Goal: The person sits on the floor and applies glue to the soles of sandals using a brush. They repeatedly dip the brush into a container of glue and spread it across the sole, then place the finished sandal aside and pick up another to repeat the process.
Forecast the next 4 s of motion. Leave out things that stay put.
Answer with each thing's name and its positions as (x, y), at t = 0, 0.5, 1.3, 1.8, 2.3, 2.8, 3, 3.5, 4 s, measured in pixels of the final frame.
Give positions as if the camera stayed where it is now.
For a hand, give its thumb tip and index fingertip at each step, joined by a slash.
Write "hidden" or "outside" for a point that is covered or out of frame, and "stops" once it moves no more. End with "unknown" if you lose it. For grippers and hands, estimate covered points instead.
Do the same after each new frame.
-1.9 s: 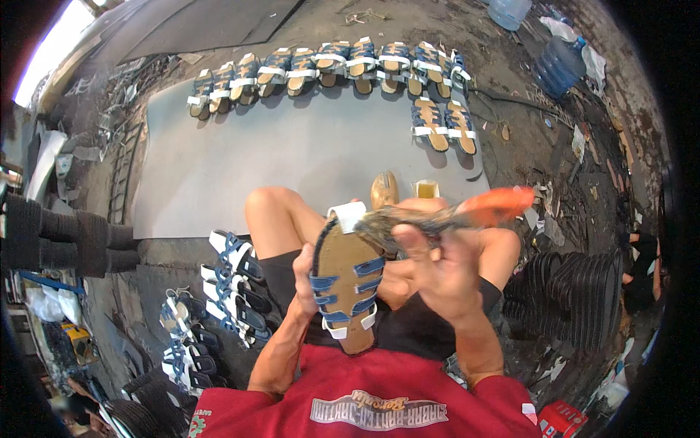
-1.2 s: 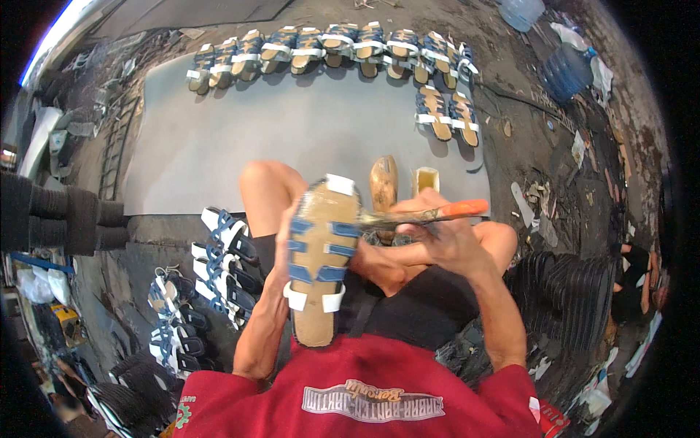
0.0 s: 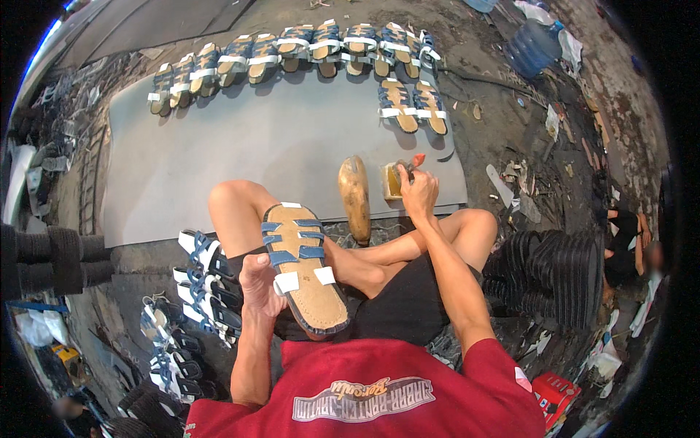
blue and white strapped sandal with tan sole: (303, 268) (279, 241) (308, 250) (296, 253) (296, 261) (269, 251) (296, 257) (277, 246) (272, 246)
glue brush with orange handle: (408, 171) (423, 191) (408, 201) (411, 188) (376, 193) (369, 205) (362, 224) (389, 204) (351, 253)
left hand: (249, 251)/(292, 235) (242, 232)/(279, 223) (270, 227)/(309, 215) (261, 238)/(298, 222) (242, 249)/(297, 235) (238, 232)/(291, 222) (244, 230)/(283, 210) (232, 229)/(273, 208) (227, 232)/(263, 210)
right hand: (399, 168)/(408, 175) (424, 181)/(424, 193) (378, 221)/(375, 203) (377, 214)/(368, 191) (357, 211)/(351, 189) (358, 233)/(353, 213) (331, 244)/(328, 220) (338, 252)/(325, 225) (322, 274)/(314, 249)

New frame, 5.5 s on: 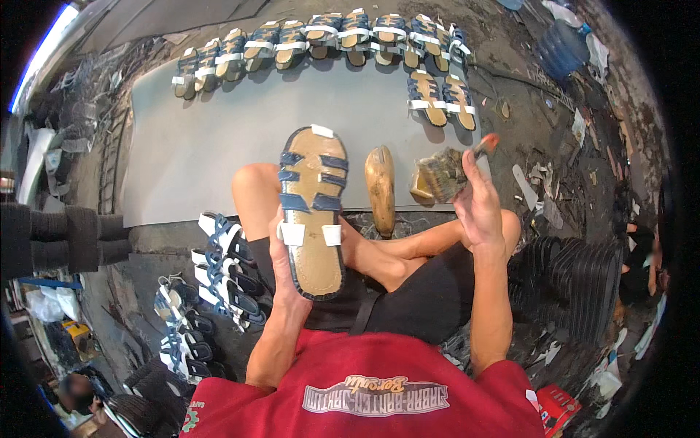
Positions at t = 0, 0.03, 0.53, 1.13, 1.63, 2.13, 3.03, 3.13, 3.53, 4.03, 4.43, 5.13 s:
blue and white strapped sandal with tan sole: (313, 211) (317, 211) (331, 209) (301, 214) (266, 197) (308, 199) (308, 211) (296, 212) (305, 215) (312, 221) (317, 229) (278, 199)
glue brush with orange handle: (455, 169) (456, 168) (402, 209) (438, 206) (386, 209) (364, 210) (372, 204) (404, 177) (398, 173) (410, 133) (361, 139) (347, 244)
left hand: (272, 217)/(312, 203) (278, 214)/(317, 202) (272, 212)/(311, 192) (266, 210)/(297, 182) (238, 199)/(264, 174) (279, 201)/(308, 188) (280, 205)/(309, 190) (278, 204)/(307, 189) (286, 207)/(310, 195) (289, 210)/(309, 198) (280, 224)/(302, 200) (243, 211)/(280, 193)
right hand: (462, 163)/(443, 167) (458, 163)/(438, 166) (361, 251)/(353, 218) (393, 225)/(377, 201) (350, 247)/(343, 223) (338, 228)/(331, 208) (349, 210)/(341, 192) (372, 197)/(363, 187) (360, 196)/(355, 176) (354, 168)/(351, 154) (344, 163)/(343, 152) (338, 271)/(335, 258)

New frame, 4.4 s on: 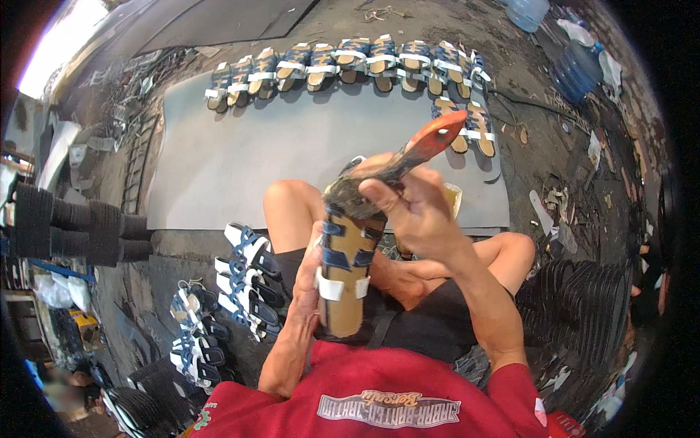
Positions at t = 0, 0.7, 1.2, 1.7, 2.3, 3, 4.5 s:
blue and white strapped sandal with tan sole: (349, 247) (312, 218) (345, 206) (415, 196) (392, 128) (414, 124) (396, 129)
glue brush with orange handle: (392, 170) (374, 263) (472, 207) stops
wooden shoe last: hidden hidden (347, 253) (396, 263) (445, 272) (443, 254) (409, 240)
left hand: (311, 242)/(331, 222) (275, 227)/(310, 214) (301, 214)/(315, 196) (364, 217)/(368, 194) (362, 117)/(375, 116) (396, 118)/(400, 111) (276, 274)/(278, 274)
right hand: (376, 190)/(375, 180) (363, 287)/(361, 276) (475, 200)/(471, 209) (405, 252)/(409, 228) (473, 288)/(467, 273) (472, 274)/(467, 260) (439, 259)/(404, 242)

